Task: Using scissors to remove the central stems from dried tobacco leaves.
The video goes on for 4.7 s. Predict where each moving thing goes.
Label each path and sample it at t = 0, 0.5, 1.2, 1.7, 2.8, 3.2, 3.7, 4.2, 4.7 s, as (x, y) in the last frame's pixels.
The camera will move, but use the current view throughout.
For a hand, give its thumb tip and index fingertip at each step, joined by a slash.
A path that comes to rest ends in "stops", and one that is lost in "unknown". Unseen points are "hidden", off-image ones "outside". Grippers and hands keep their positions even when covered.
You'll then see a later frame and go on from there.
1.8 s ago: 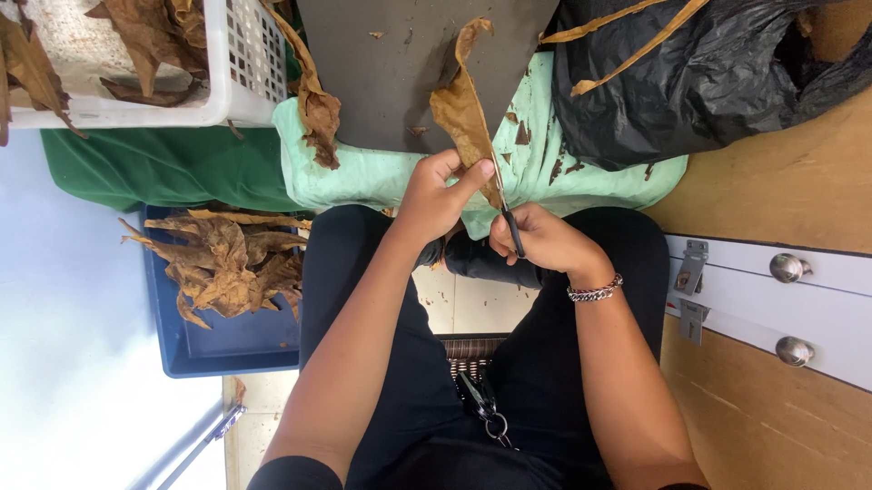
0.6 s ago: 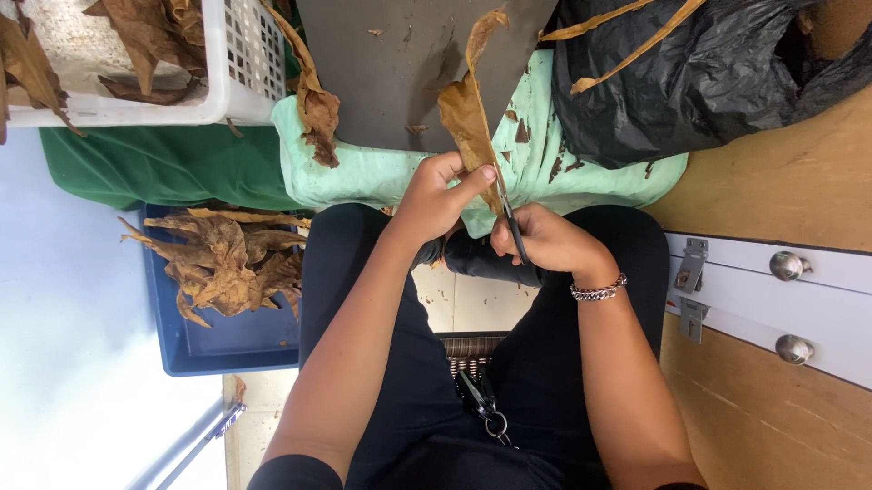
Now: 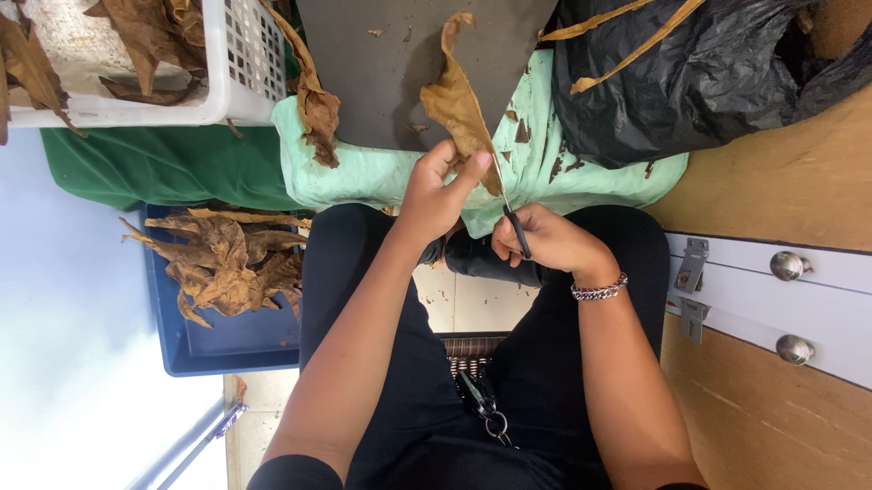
narrow dried tobacco leaf: (461, 113) (472, 115) (471, 117) (478, 120) (473, 123) (479, 125) (481, 126) (472, 134) (475, 138)
left hand: (489, 153)/(484, 170) (496, 162)/(493, 184) (488, 161)/(477, 186) (498, 161)/(483, 189) (485, 154)/(468, 184) (485, 162)/(475, 186) (493, 162)/(469, 196) (487, 155)/(470, 186) (497, 159)/(480, 191)

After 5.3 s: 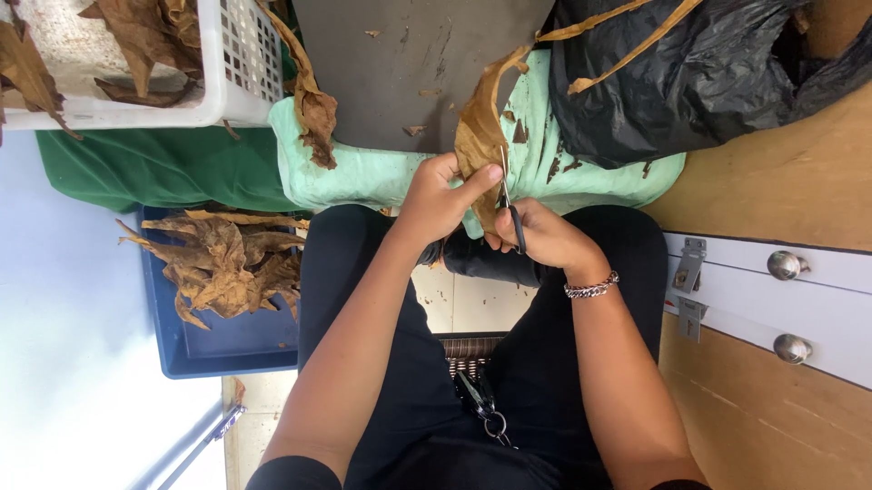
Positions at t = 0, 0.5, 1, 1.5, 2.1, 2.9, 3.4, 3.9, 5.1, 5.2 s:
narrow dried tobacco leaf: (481, 142) (481, 141) (482, 147) (485, 148) (482, 150) (482, 156) (487, 158) (491, 161) (481, 187) (484, 190)
left hand: (496, 167)/(488, 190) (486, 155)/(489, 169) (491, 166)/(486, 182) (501, 161)/(491, 170) (496, 159)/(484, 179) (488, 157)/(485, 169) (492, 163)/(488, 170) (494, 164)/(491, 167) (487, 156)/(482, 173) (486, 155)/(474, 181)

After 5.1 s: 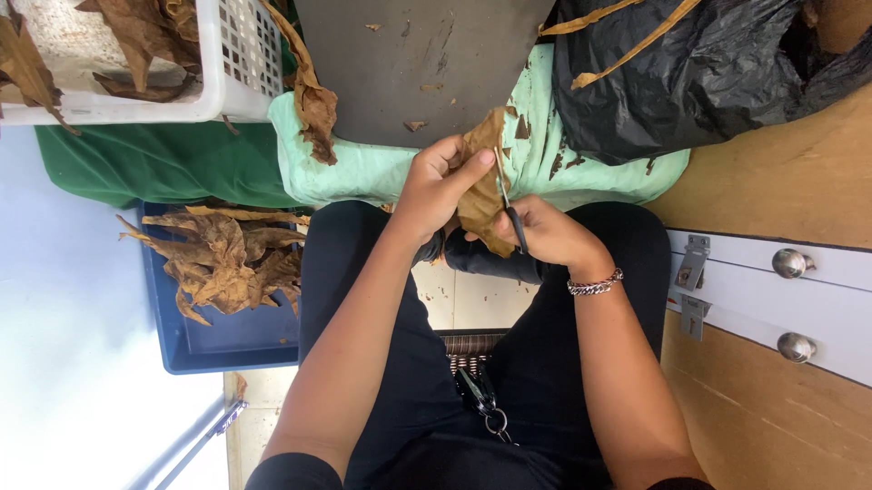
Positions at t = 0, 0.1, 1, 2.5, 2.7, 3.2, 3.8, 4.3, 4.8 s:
black-handled scissors: (508, 206) (510, 201) (512, 200) (511, 202) (509, 202) (508, 200) (509, 202) (510, 199) (517, 189)
narrow dried tobacco leaf: (482, 185) (485, 187) (488, 196) (484, 213) (481, 210) (482, 215) (481, 222) (479, 222) (485, 232)
left hand: (489, 153)/(483, 171) (488, 152)/(476, 178) (502, 160)/(493, 178) (496, 163)/(497, 167) (490, 156)/(492, 154) (489, 156)/(493, 159) (491, 160)/(499, 165) (491, 158)/(499, 166) (502, 171)/(509, 174)
right hand: (486, 212)/(522, 245) (489, 206)/(521, 242) (488, 204)/(523, 241) (488, 209)/(514, 250) (490, 209)/(516, 250) (488, 205)/(516, 246) (486, 210)/(515, 248) (489, 205)/(507, 250) (500, 196)/(508, 243)

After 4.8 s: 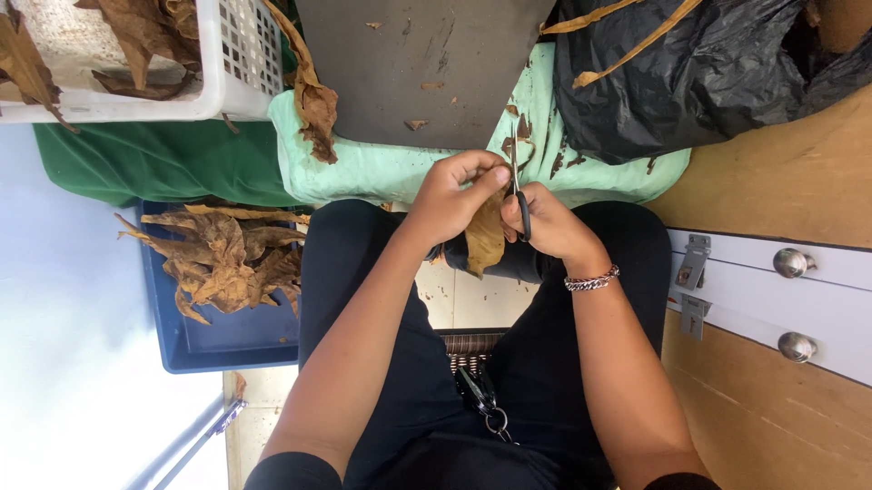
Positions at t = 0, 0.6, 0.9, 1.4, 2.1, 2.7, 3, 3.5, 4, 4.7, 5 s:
black-handled scissors: (518, 188) (610, 163) (848, 122) outside outside (540, 280) (515, 254) (485, 294) (466, 255) (491, 225) (473, 243)
narrow dried tobacco leaf: (485, 231) (468, 208) (467, 203) (465, 205) (428, 215) (190, 268) (208, 244) stops
long thin leaf stem: hidden (565, 134) (722, 54) (742, 8) outside outside stops
left hand: (503, 170)/(510, 173) (458, 131)/(466, 135) (452, 130)/(460, 137) (452, 133)/(460, 136) (395, 134)/(402, 128) (126, 219)/(134, 223) (141, 216)/(125, 229) (491, 291)/(488, 255) (501, 290)/(483, 254) (384, 213)/(350, 178) outside
right hand: (501, 195)/(509, 242) (586, 188)/(525, 150) outside/(718, 128) unknown

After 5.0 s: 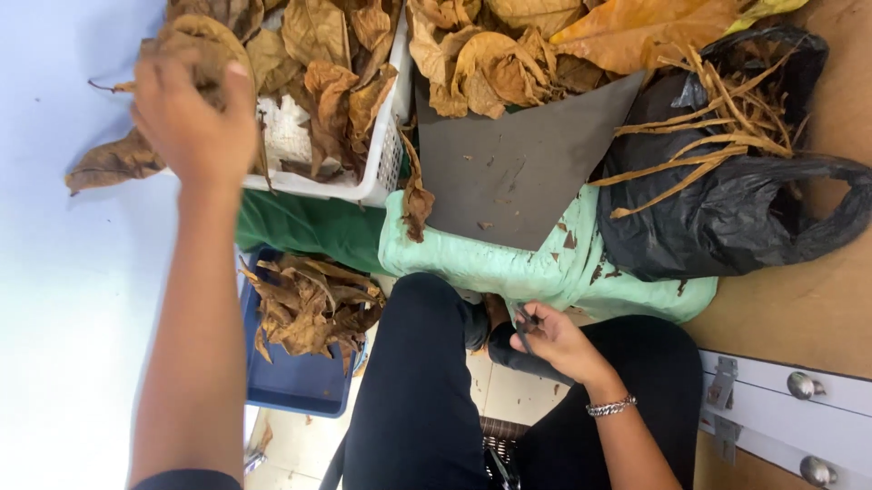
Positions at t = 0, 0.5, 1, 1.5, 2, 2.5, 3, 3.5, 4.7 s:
black-handled scissors: (522, 321) (514, 317) (508, 316) (507, 316) (523, 315) (603, 262) (602, 275) (594, 279) (588, 268)
broad dried tobacco leaf: (207, 54) (225, 56) (221, 56) (201, 22) (303, 44) (532, 255) (499, 264) (530, 221) (561, 202)
left hand: (228, 59)/(209, 63) (260, 63)/(224, 83) (231, 60)/(208, 41) outside/(115, 17) (278, 73)/(287, 86) (497, 245)/(500, 241) (489, 232)/(489, 227) (526, 220)/(509, 215) (556, 259)/(556, 254)
right hand: (513, 337)/(519, 329) (505, 340)/(515, 332) (503, 343)/(517, 335) (507, 346)/(512, 331) (508, 338)/(521, 319) (564, 268)/(599, 263) (565, 288)/(592, 272) (553, 294)/(583, 276) (547, 261)/(590, 261)

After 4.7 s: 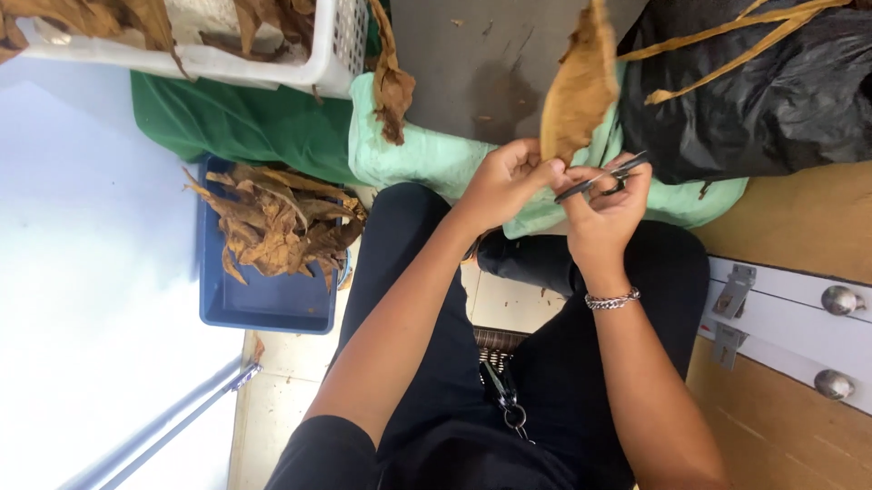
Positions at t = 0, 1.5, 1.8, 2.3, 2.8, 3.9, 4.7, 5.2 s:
black-handled scissors: (604, 176) (625, 175) (601, 205) (634, 187) (811, 73) (597, 213) (538, 213) (536, 211)
broad dried tobacco leaf: (579, 88) (511, 107) (512, 97) (582, 95) outside (556, 80) (536, 77) (559, 70)
left hand: (567, 166)/(565, 159) (566, 169)/(551, 172) (574, 138)/(570, 149) (648, 129)/(618, 172) outside/(751, 77) (591, 137)/(565, 147) (536, 142)/(528, 151) (528, 144)/(529, 147)
right hand: (553, 168)/(606, 166) (573, 187)/(617, 166) (555, 229)/(590, 199) (613, 192)/(600, 200) (799, 75)/(710, 136) (580, 221)/(576, 223) (513, 234)/(522, 240) (513, 239)/(523, 240)

